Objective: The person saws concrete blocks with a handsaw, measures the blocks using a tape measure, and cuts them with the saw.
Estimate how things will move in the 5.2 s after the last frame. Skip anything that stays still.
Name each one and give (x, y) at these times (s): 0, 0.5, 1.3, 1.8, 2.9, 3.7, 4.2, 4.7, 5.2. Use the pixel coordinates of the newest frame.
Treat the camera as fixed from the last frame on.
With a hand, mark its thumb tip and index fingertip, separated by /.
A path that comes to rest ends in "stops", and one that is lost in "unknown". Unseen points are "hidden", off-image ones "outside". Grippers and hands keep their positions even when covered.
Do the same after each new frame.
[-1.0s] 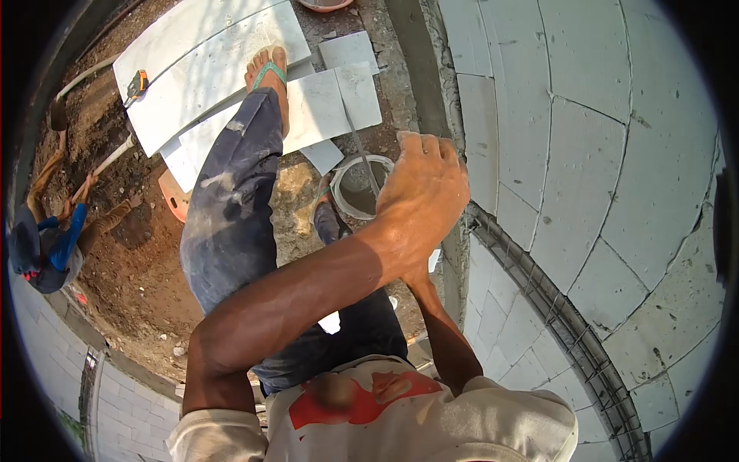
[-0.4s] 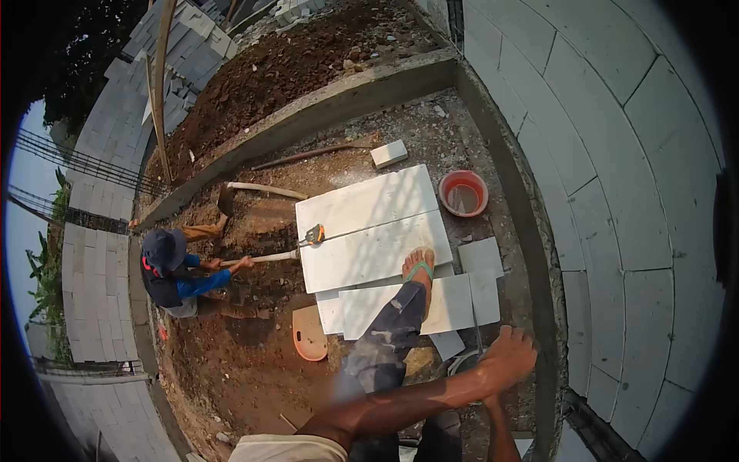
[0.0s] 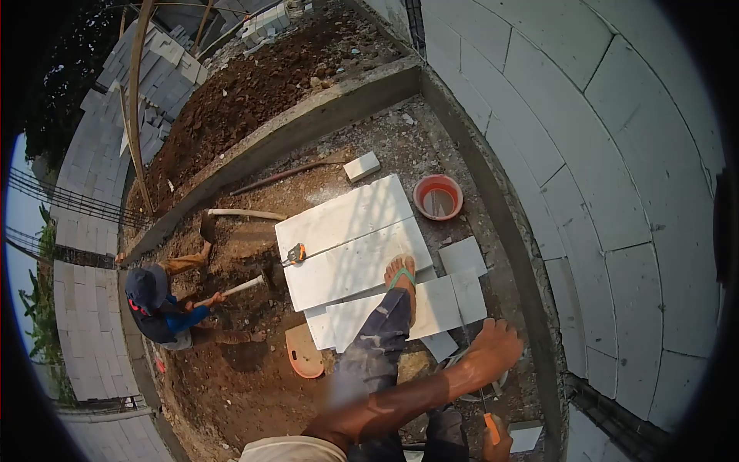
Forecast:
handsaw with orange handle: (482, 396) (485, 396) (475, 332) (478, 339) (472, 336) (490, 387) (468, 339) (489, 397) (502, 401)
left hand: (499, 355)/(505, 343) (496, 356)/(506, 341) (491, 377)/(501, 363) (493, 372)/(506, 358) (480, 387)/(495, 374) (492, 384)/(506, 368) (502, 383)/(516, 367) (498, 358)/(506, 345) (447, 293)/(442, 289)
right hand: (487, 407)/(490, 396) (485, 412)/(492, 400) (475, 348)/(475, 343) (475, 359)/(478, 350) (471, 351)/(477, 344) (483, 420)/(496, 406) (459, 354)/(462, 347) (484, 409)/(492, 399) (504, 406)/(515, 392)

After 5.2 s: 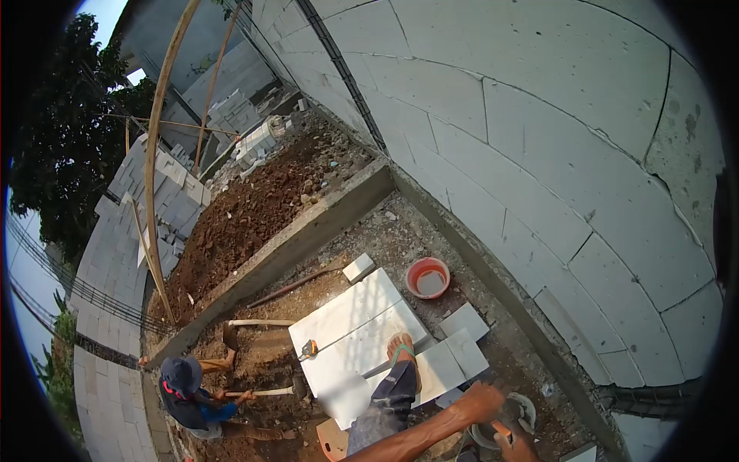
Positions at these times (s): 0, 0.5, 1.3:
left hand: (429, 350)/(426, 349) (480, 401)/(488, 388) (470, 384)/(476, 371)
right hand: (500, 430)/(510, 416) (493, 429)/(502, 418) (485, 433)/(497, 424)

